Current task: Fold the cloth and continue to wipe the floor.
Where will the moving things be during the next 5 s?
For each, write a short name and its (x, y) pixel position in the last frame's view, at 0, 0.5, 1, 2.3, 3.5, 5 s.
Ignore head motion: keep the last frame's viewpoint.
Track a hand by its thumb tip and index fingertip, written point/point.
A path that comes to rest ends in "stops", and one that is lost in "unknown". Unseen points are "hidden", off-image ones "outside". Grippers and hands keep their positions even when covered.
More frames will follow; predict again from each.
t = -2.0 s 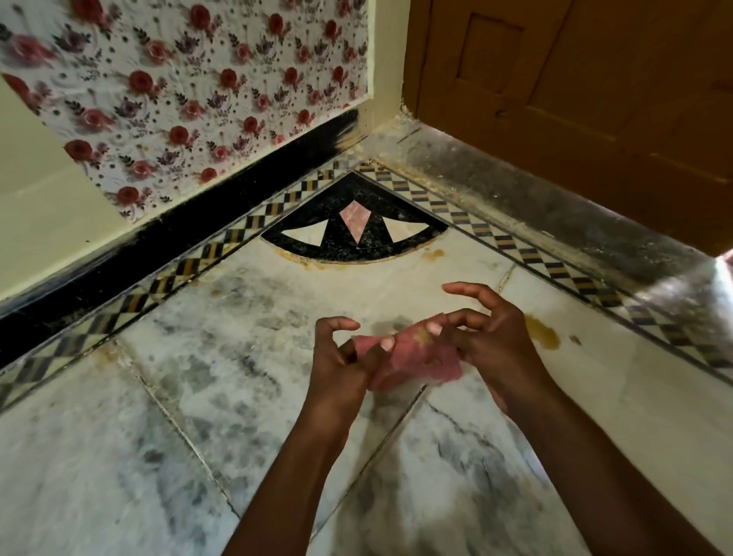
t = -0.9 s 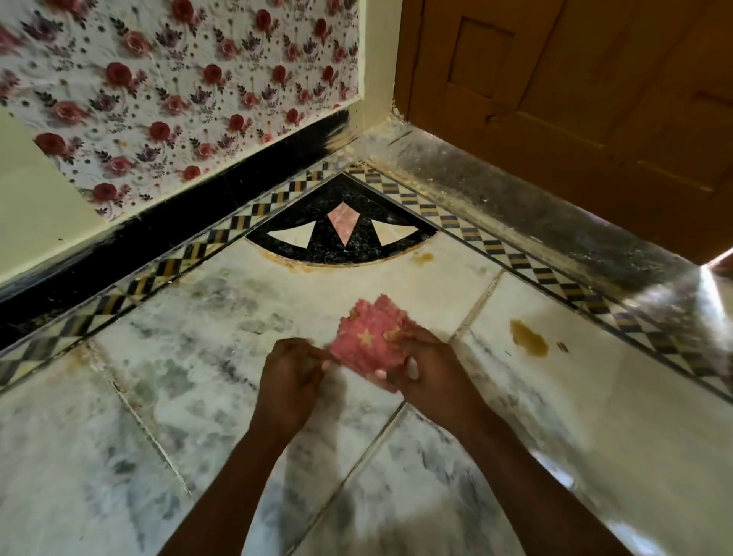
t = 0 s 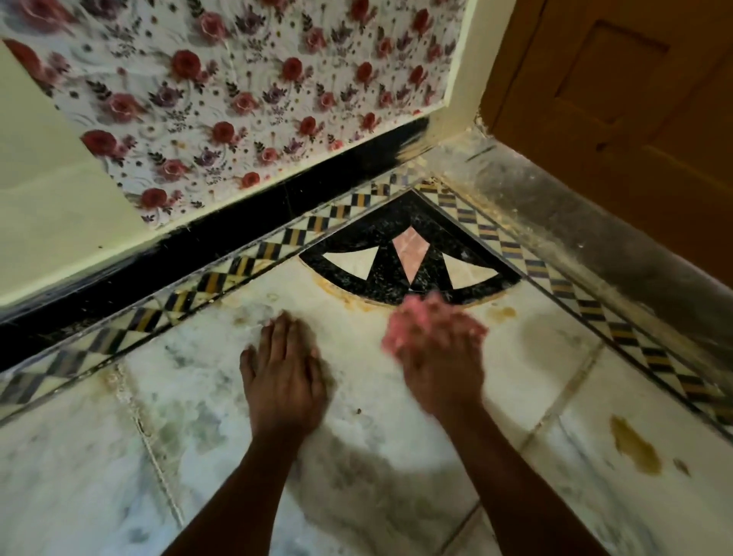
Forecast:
pink cloth with star pattern: (433, 323) (424, 287) (421, 261) (419, 288) (535, 298) (585, 361)
left hand: (311, 354)/(293, 322) (309, 350)/(292, 322) (310, 352)/(292, 321) (310, 352)/(291, 322) (399, 357)/(393, 326) (402, 362)/(399, 338)
right hand: (407, 340)/(408, 309) (399, 297)/(410, 270) (397, 265)/(404, 245) (395, 305)/(399, 275) (499, 297)/(514, 276) (538, 360)/(557, 331)

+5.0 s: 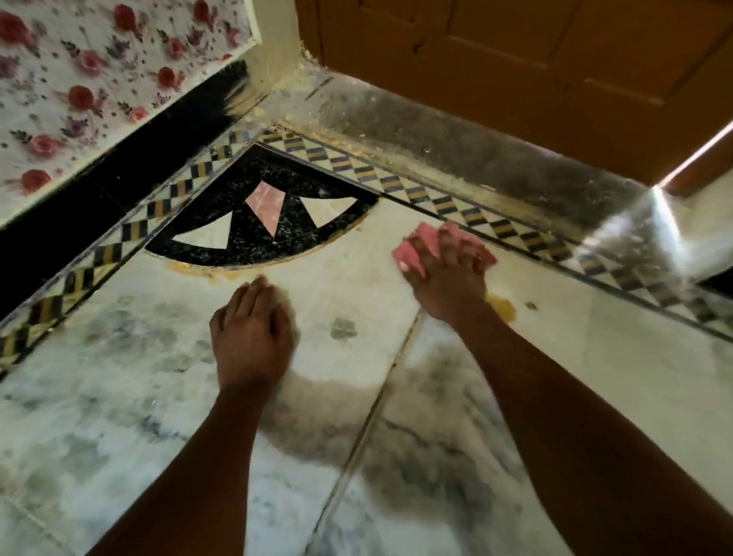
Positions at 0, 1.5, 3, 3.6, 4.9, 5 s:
pink cloth with star pattern: (443, 250) (517, 276) (589, 347) (638, 330) (574, 306) (576, 279)
left hand: (279, 312)/(274, 292) (371, 343)/(351, 313) (376, 342)/(358, 313) (450, 350)/(442, 308) (428, 336)/(400, 301) (427, 337)/(398, 302)
right hand: (405, 264)/(416, 233) (488, 289)/(490, 255) (568, 349)/(596, 323) (605, 316)/(650, 306) (547, 303)/(577, 285) (542, 263)/(575, 262)

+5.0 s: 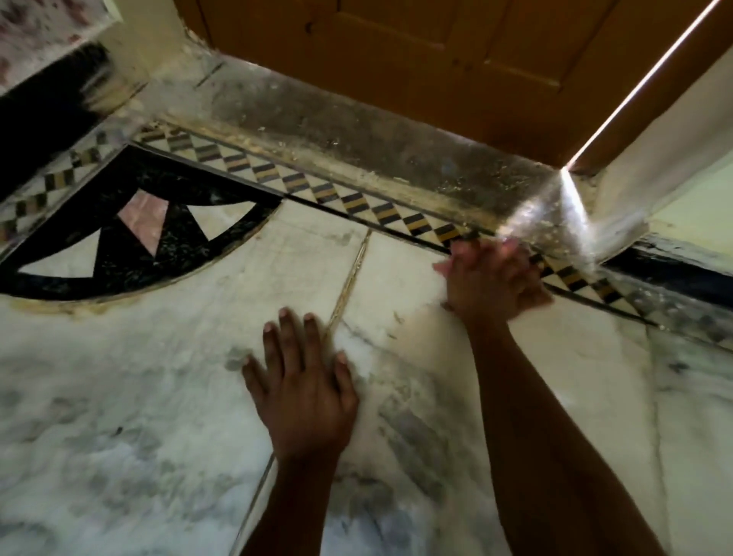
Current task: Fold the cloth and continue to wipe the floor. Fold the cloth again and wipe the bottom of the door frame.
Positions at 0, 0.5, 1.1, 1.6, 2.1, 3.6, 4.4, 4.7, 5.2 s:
pink cloth with star pattern: (493, 271) (449, 257) (427, 258) (433, 294) (417, 428) (525, 540) outside outside outside
left hand: (336, 355)/(304, 318) (335, 353)/(302, 316) (334, 358)/(304, 317) (322, 365)/(314, 331) (341, 481)/(362, 454) outside unknown
right hand: (457, 258)/(491, 253) (419, 256)/(440, 229) (394, 266)/(416, 243) (396, 302)/(411, 271) (445, 386)/(407, 382) (597, 433)/(471, 455) outside outside/(484, 512) outside/(486, 470)

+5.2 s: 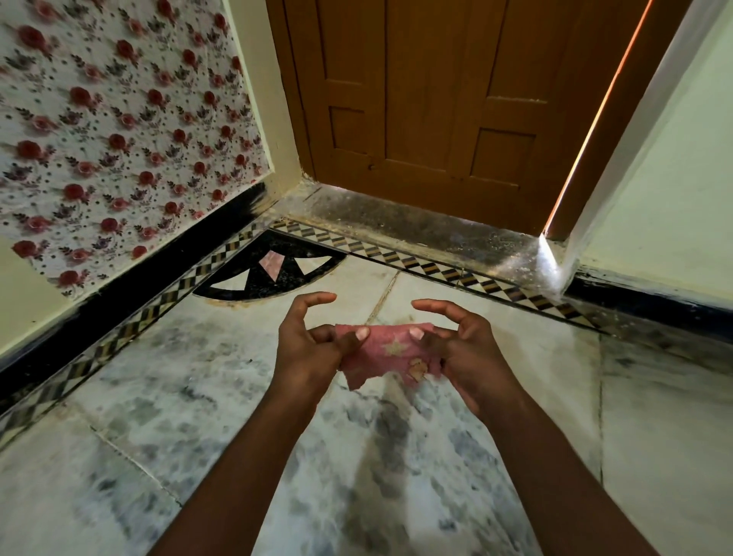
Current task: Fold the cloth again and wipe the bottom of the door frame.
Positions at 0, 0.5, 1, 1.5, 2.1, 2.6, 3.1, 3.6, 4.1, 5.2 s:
pink cloth with star pattern: (389, 352) (378, 344) (378, 351) (365, 341) (344, 327) outside hidden hidden hidden outside
left hand: (364, 333)/(337, 298) (354, 328)/(343, 309) (357, 333)/(351, 308) (348, 314)/(343, 310) (329, 287)/(310, 276) outside unknown
right hand: (408, 335)/(411, 308) (395, 343)/(401, 320) (401, 339)/(398, 327) (392, 327)/(395, 321) (362, 332)/(373, 289) outside unknown

